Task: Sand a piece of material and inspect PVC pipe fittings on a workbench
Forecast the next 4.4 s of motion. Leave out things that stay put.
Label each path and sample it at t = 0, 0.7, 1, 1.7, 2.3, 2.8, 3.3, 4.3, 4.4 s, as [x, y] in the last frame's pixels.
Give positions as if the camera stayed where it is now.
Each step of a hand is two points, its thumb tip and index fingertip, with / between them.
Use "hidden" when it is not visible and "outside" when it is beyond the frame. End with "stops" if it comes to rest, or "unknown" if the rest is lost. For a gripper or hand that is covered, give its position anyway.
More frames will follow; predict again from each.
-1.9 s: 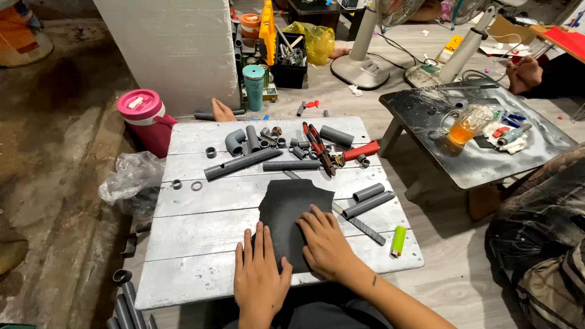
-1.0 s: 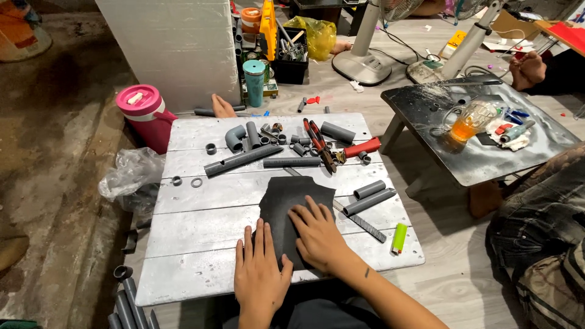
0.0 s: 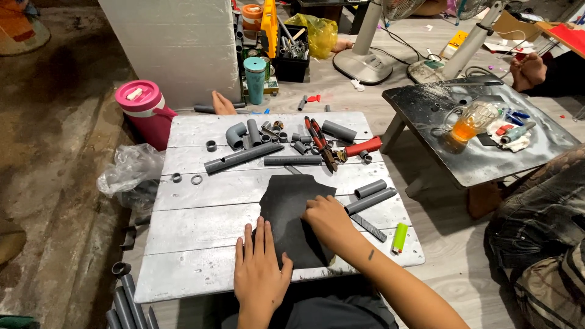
right hand: [313, 219]/[310, 222] [301, 235]/[299, 236] [306, 234]/[301, 234] [307, 243]/[305, 246] [305, 235]/[304, 238] [311, 242]/[299, 234] [303, 236]/[291, 230] [290, 257]/[291, 230] [289, 254]/[288, 232]

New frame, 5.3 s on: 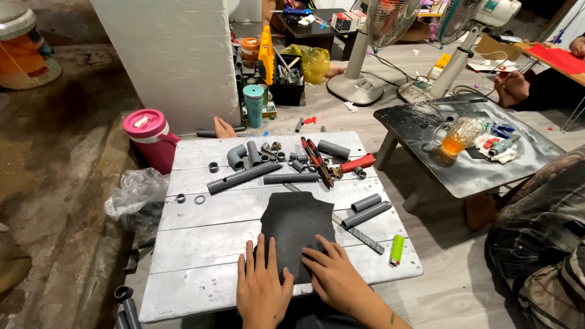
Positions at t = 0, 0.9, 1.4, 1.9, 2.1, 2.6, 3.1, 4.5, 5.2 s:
right hand: [313, 274]/[303, 259] [326, 258]/[320, 250] [306, 277]/[306, 256] [306, 272]/[303, 258] [315, 265]/[298, 250] [307, 259]/[302, 253] [310, 258]/[303, 253] [324, 243]/[323, 250] [299, 268]/[312, 267]

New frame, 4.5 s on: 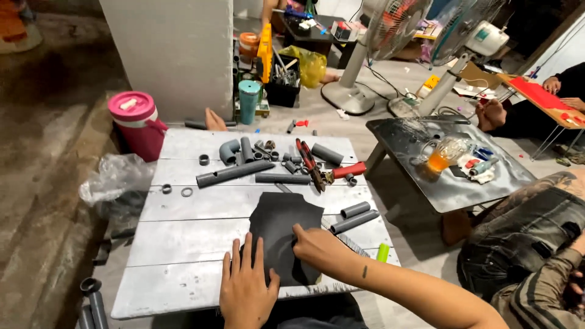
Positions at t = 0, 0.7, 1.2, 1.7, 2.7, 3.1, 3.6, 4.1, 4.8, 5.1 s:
thin gray PVC ring: hidden hidden hidden [297, 247] [300, 236] [296, 256] [298, 245] [295, 246] [306, 245] [311, 244]
left hand: [273, 271]/[261, 238] [266, 274]/[259, 240] [267, 275]/[259, 242] [275, 271]/[265, 239] [281, 267]/[268, 238] [282, 267]/[269, 240] [281, 267]/[269, 240] [282, 268]/[269, 239] [279, 269]/[266, 238] [289, 265]/[279, 233]
right hand: [312, 248]/[311, 255] [284, 271]/[297, 271] [289, 268]/[297, 272] [301, 252]/[298, 255] [307, 244]/[299, 236] [300, 256]/[297, 257] [304, 248]/[301, 246] [306, 254]/[303, 243] [309, 261]/[312, 264] [310, 256]/[310, 253]

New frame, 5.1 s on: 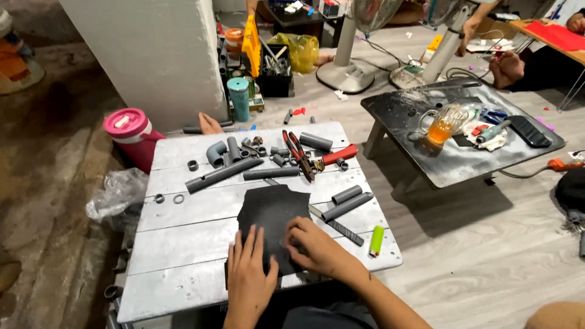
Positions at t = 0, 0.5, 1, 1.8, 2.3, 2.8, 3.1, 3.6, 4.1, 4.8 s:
thin gray PVC ring: [282, 238] [285, 236] [272, 251] [264, 253] [271, 241] [273, 242] [273, 243] [277, 239] [286, 246] [294, 254]
left hand: [274, 257]/[262, 228] [283, 241]/[279, 237] [264, 254]/[265, 252] [257, 250]/[260, 251] [268, 243]/[267, 237] [269, 245]/[268, 242] [269, 251]/[269, 242] [278, 254]/[271, 236] [273, 249]/[263, 228] [274, 248]/[263, 227]
right hand: [289, 247]/[287, 245] [294, 232]/[291, 235] [272, 254]/[277, 245] [276, 249]/[269, 254] [274, 245]/[272, 243] [275, 248]/[275, 249] [273, 249]/[275, 251] [277, 247]/[277, 246] [293, 246]/[288, 243] [307, 243]/[297, 231]

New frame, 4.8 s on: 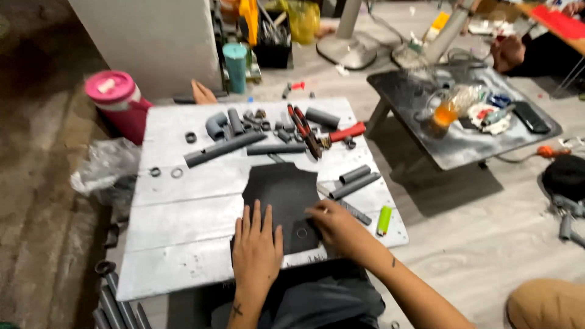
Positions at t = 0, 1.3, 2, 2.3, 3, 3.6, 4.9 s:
left hand: [281, 227]/[269, 205] [280, 228]/[268, 205] [277, 229]/[270, 206] [267, 232]/[269, 205] stops
right hand: [315, 222]/[305, 211] [306, 244]/[298, 240] [284, 234]/[291, 233] [314, 239]/[309, 239] [299, 238]/[294, 237] [292, 222]/[283, 219] [296, 243]/[293, 244]

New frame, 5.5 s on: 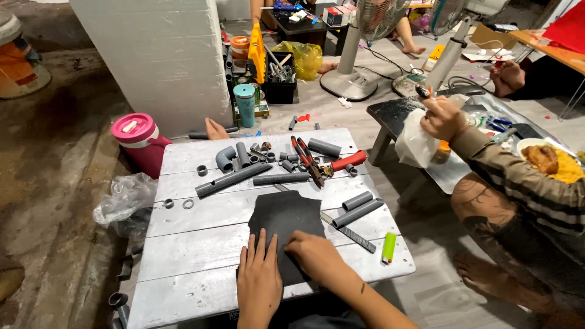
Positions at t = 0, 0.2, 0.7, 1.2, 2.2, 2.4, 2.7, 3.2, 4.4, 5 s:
thin gray PVC ring: hidden hidden hidden hidden hidden hidden [285, 251] [286, 248] [316, 249] hidden
right hand: [292, 254]/[285, 252] [311, 265]/[303, 262] [307, 277]/[295, 270] [308, 273]/[297, 269] [294, 276]/[284, 269] [283, 255]/[287, 250] [310, 261]/[307, 251] [282, 283]/[283, 253] [326, 285]/[314, 255] [318, 307]/[302, 274]

